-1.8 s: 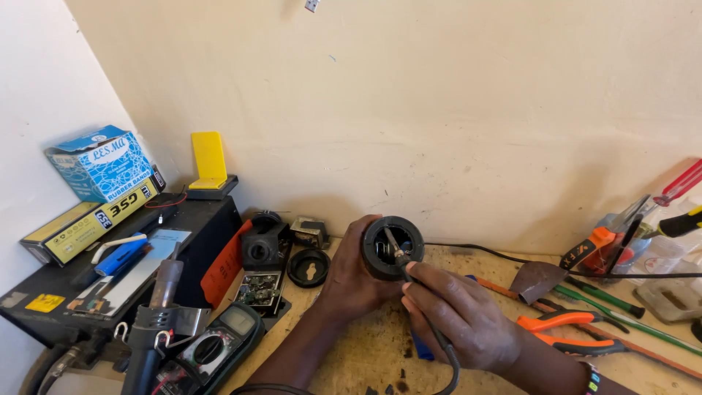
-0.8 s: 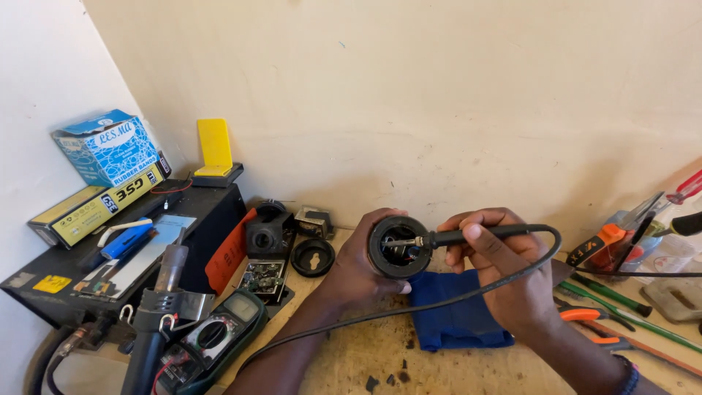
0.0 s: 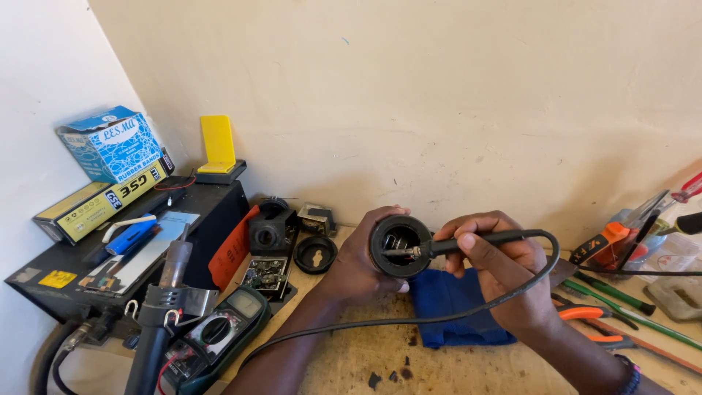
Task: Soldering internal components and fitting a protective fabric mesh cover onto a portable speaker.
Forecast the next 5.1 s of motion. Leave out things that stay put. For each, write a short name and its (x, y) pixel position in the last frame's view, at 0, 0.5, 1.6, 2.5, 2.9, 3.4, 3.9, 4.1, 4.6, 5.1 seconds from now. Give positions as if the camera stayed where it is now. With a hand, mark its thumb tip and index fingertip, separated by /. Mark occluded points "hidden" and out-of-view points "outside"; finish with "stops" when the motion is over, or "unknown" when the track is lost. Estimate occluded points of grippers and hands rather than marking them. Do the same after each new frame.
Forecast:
black corded soldering iron: (461, 244) (463, 250) (459, 252) (468, 256) (462, 254) (458, 247) (461, 246) (468, 252) (472, 268) (460, 264)
right hand: (469, 239)/(458, 237) (472, 242)/(462, 239) (468, 246)/(458, 243) (476, 246)/(467, 247) (471, 246)/(463, 245) (467, 243)/(459, 241) (471, 247)/(462, 237) (470, 254)/(464, 247) (469, 266)/(465, 259) (457, 269)/(454, 256)

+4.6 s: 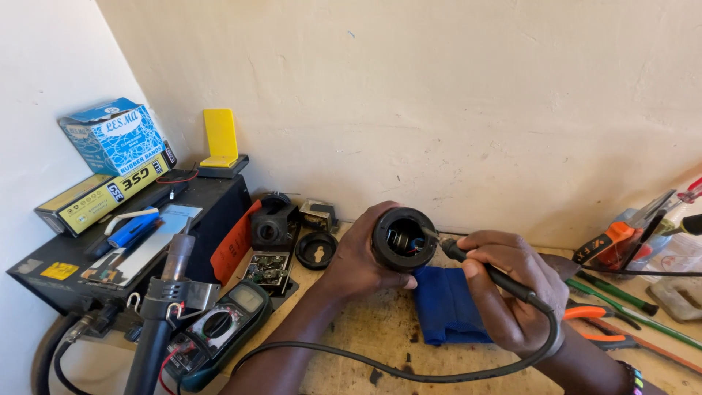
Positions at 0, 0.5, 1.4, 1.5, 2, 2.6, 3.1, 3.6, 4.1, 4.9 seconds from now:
black cylindrical speaker body: (404, 240) (404, 240) (406, 240) (407, 240) (409, 236) (372, 213) (376, 213) (385, 215) (388, 218) (398, 227)
black corded soldering iron: (477, 266) (465, 261) (466, 259) (465, 260) (270, 227) (257, 243) stops
blue fabric mesh cover: (448, 307) (448, 307) (448, 307) (448, 307) (448, 307) (448, 307) (460, 307) (452, 291) (494, 279) (494, 279)
black speaker diaphragm with silver center: hidden hidden hidden hidden hidden hidden hidden hidden (433, 288) (454, 246)
left hand: (414, 280)/(399, 205) (416, 281)/(399, 205) (418, 281)/(400, 205) (418, 281)/(400, 204) (428, 278)/(403, 202) (400, 244)/(360, 186) (406, 243)/(362, 184) (413, 249)/(371, 187) (416, 256)/(375, 191) (421, 267)/(389, 196)
right hand: (474, 263)/(470, 256) (462, 266)/(459, 253) (463, 264)/(462, 252) (460, 262)/(456, 251) (258, 225)/(258, 223) (436, 171)/(426, 165) (440, 273)/(438, 267) (451, 259)/(447, 255) (478, 235)/(470, 223) (465, 238)/(461, 217)

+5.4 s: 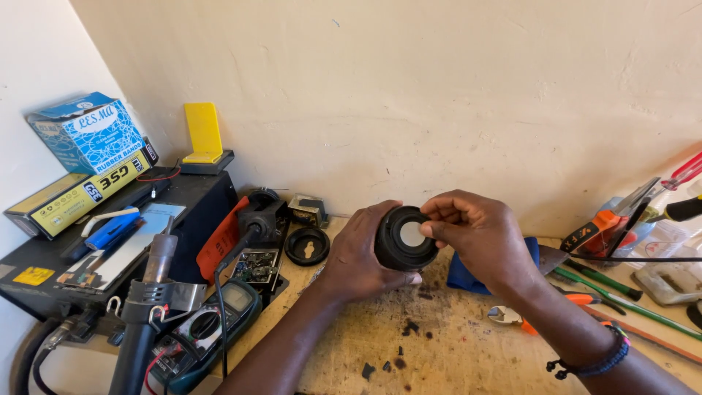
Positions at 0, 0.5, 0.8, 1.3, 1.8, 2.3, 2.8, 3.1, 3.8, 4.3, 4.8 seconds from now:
black cylindrical speaker body: (404, 241) (404, 243) (404, 242) (405, 242) (405, 241) (403, 242) (401, 243) (401, 242) (395, 239) (394, 238) (390, 234)
black speaker diaphragm with silver center: (412, 234) (413, 236) (413, 235) (414, 238) (417, 231) (414, 238) (410, 238) (408, 236) (403, 233) (401, 232) (399, 229)
right hand: (427, 227)/(421, 208) (428, 221)/(419, 209) (429, 226)/(422, 218) (433, 227)/(422, 220) (433, 213)/(423, 206) (431, 223)/(417, 215) (416, 223)/(415, 216) (417, 220)/(418, 211) (414, 230)/(399, 230) (409, 226)/(394, 232) (403, 236)/(391, 240)

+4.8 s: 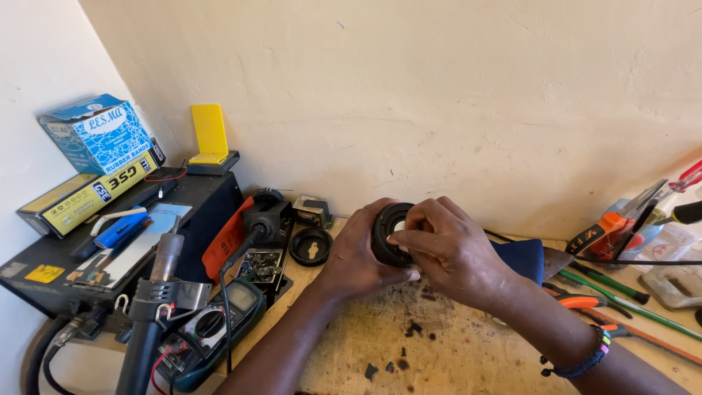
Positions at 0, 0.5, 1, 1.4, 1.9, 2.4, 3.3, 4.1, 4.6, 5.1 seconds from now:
right hand: (405, 237)/(392, 241) (425, 245)/(402, 252) (420, 246)/(405, 252) (430, 248)/(416, 247) (399, 263)/(392, 245) (419, 235)/(412, 219) (445, 220)/(422, 220) (443, 231)/(417, 240) (450, 219)/(421, 220) (465, 222)/(410, 213)

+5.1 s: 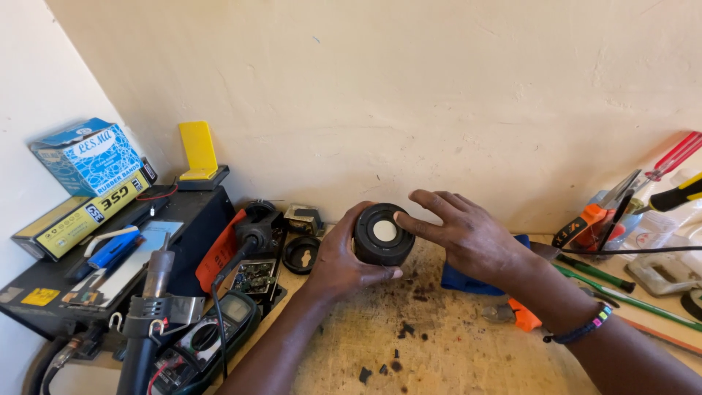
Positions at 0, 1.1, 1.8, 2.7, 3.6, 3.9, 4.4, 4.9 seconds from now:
black cylindrical speaker body: (384, 236) (395, 248) (386, 230) (376, 216) (397, 234) (388, 232) stops
black speaker diaphragm with silver center: (384, 230) (400, 245) (385, 224) (371, 207) (397, 233) (391, 225) (389, 222) (391, 228)
black plastic end ring: (302, 255) (302, 255) (302, 255) (302, 255) (275, 220) (384, 168) (389, 217) (392, 224)
left hand: (403, 271)/(377, 204) (413, 276)/(392, 206) (407, 272)/(370, 198) (409, 251)/(355, 195) (408, 252)/(374, 197) (408, 268)/(372, 200) (409, 256)/(372, 191) (414, 268)/(379, 191)
right hand: (452, 222)/(396, 216) (423, 223)/(410, 212) (442, 198)/(428, 205) (446, 208)/(439, 191) (293, 228)/(302, 223) (409, 171)/(412, 162) (408, 239)/(405, 235) (423, 226)/(413, 200)

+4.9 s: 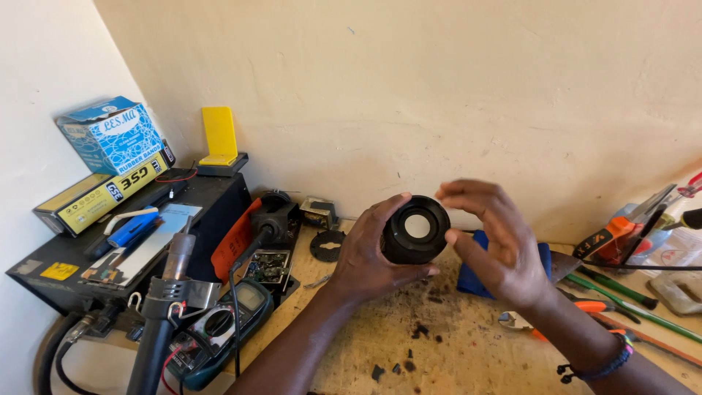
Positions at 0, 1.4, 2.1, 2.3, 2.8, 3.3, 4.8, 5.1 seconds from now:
black cylindrical speaker body: (415, 233) (387, 217) (397, 225) (400, 226) (403, 225) (408, 231) (396, 220) (399, 223)
blue fabric mesh cover: (488, 270) (503, 269) (495, 262) (480, 219) (490, 217) (496, 260) (503, 257) (491, 257)
black speaker diaphragm with silver center: (417, 226) (370, 186) (391, 200) (396, 205) (407, 217) (415, 227) (403, 214) (406, 218)
black plastic end ring: (419, 223) (369, 187) (389, 198) (395, 202) (409, 215) (419, 226) (431, 288) (431, 288)
left hand: (438, 269)/(406, 188) (404, 227)/(356, 178) (418, 243)/(376, 187) (423, 252)/(381, 187) (427, 258)/(389, 186) (414, 264)/(407, 194) (408, 249)/(384, 185) (410, 253)/(390, 187)
right hand: (452, 226)/(443, 199) (484, 240)/(480, 227) (491, 234)/(492, 222) (503, 195)/(501, 184) (509, 190)/(501, 171) (480, 218)/(475, 217) (514, 249)/(552, 255) (505, 232)/(507, 231)

